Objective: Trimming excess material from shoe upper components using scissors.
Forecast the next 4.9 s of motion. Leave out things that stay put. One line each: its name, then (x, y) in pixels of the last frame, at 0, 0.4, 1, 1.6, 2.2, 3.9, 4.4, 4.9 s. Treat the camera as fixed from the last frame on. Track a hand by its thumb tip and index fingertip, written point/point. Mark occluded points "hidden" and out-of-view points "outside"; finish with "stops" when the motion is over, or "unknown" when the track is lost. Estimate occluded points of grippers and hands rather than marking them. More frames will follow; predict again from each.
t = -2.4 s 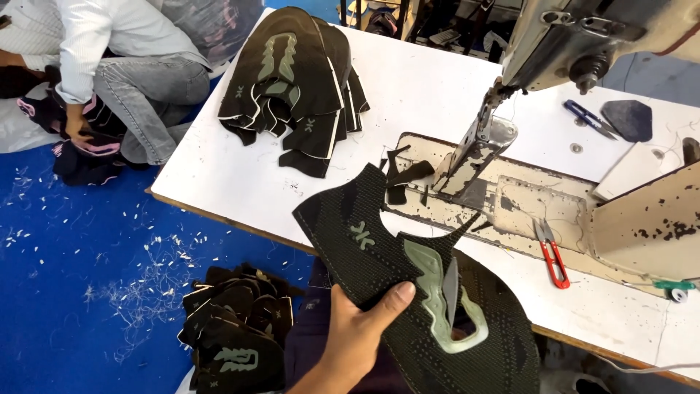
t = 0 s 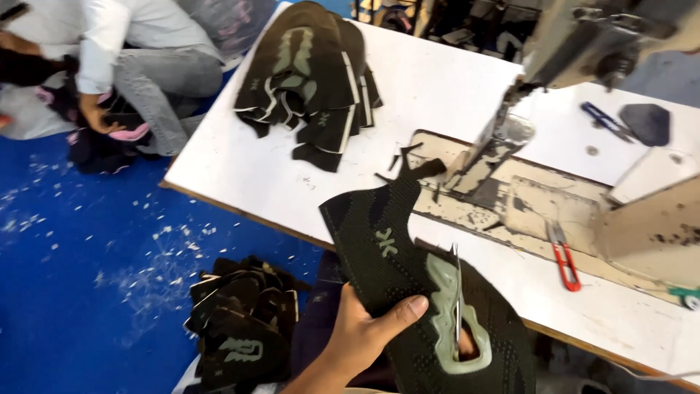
large metal scissors: hidden hidden (440, 346) (445, 347) (453, 351) hidden hidden (447, 329)
black shoe upper with green trim: (432, 301) (331, 271) (379, 304) (384, 315) (405, 325) (391, 315) (386, 299) (385, 312)
left hand: (418, 298)/(420, 283) (315, 250)/(318, 241) (376, 289)/(379, 283) (384, 305)/(388, 297) (402, 308)/(406, 300) (391, 295)/(398, 265) (385, 285)/(390, 259) (389, 295)/(398, 268)

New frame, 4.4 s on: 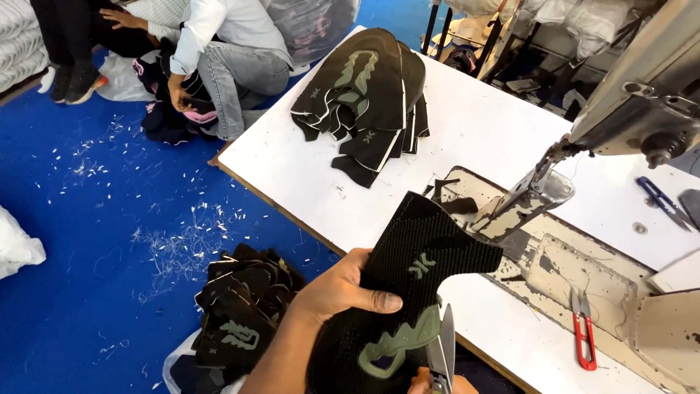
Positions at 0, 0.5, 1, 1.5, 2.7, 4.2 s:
large metal scissors: hidden (447, 372) (454, 371) (467, 323) (463, 331) (612, 374)
black shoe upper with green trim: (396, 315) (392, 327) (389, 312) (173, 280) (265, 304) (265, 304)
black shoe upper with green trim: (358, 74) (358, 74) (358, 74) (358, 74) (374, 139) (505, 336)
stack of black shoe uppers: (367, 105) (367, 105) (367, 105) (367, 105) (382, 165) (399, 136)
left hand: (397, 303)/(407, 280) (399, 313)/(413, 291) (396, 292)/(404, 275) (143, 276)/(137, 268) (398, 224)/(384, 181) (405, 201)/(400, 166)

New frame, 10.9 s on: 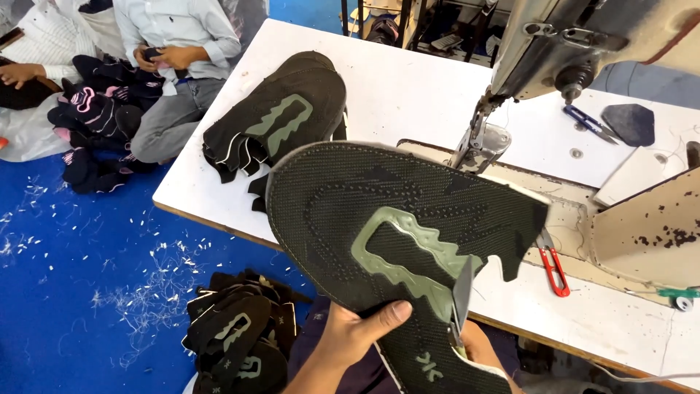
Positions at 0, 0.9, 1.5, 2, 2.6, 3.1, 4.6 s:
large metal scissors: (458, 328) (442, 345) (435, 346) (433, 344) (444, 349) (444, 350) (464, 334)
black shoe upper with green trim: (410, 246) (414, 256) (414, 260) (412, 260) (433, 280) (435, 283) (432, 271)
left hand: (404, 308)/(404, 289) (387, 293)/(388, 259) (387, 300)/(388, 267) (394, 297)/(375, 253) (407, 312)/(399, 272) (409, 314)/(401, 275) (416, 315)/(415, 296)
right hand: (434, 373)/(420, 350) (428, 389)/(424, 368) (413, 393)/(425, 378) (410, 374)/(424, 367) outside/(431, 379) outside/(422, 364) (442, 377)/(440, 318)

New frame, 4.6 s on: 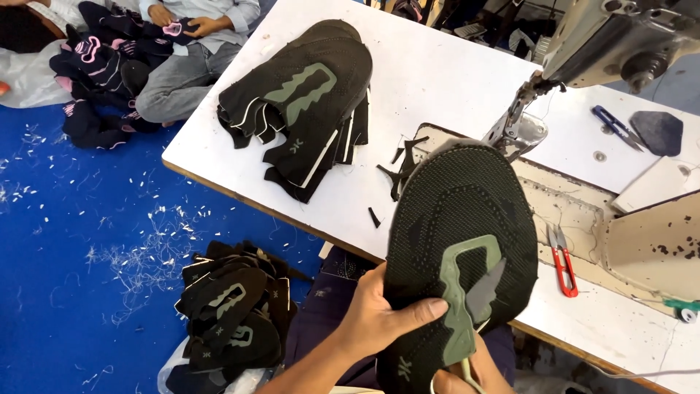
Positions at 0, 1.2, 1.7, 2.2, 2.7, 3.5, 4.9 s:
large metal scissors: (470, 328) (463, 359) (487, 345) (482, 350) (471, 342) (473, 315) (465, 302)
black shoe upper with green trim: (462, 263) (456, 275) (481, 279) (482, 291) (466, 279) (463, 272) (450, 282)
left hand: (441, 305)/(440, 286) (429, 291)/(419, 250) (456, 308)/(451, 279) (450, 316)/(454, 284) (438, 304)/(445, 279) (442, 289)/(442, 265) (443, 293)/(451, 285)
right hand: (445, 368)/(447, 310) (459, 371)/(448, 353) (485, 383)/(463, 318) (472, 385)/(462, 319) (454, 379)/(455, 323) (451, 365)/(458, 321) (447, 345)/(447, 298)

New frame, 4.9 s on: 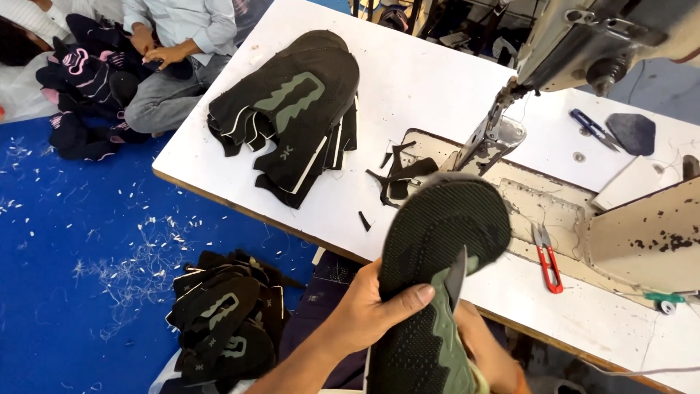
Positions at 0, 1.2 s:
black shoe upper with green trim: (435, 279) (470, 259)
left hand: (428, 290)/(436, 283) (427, 255)/(421, 221)
right hand: (438, 344)/(437, 298) (420, 343)/(418, 334)

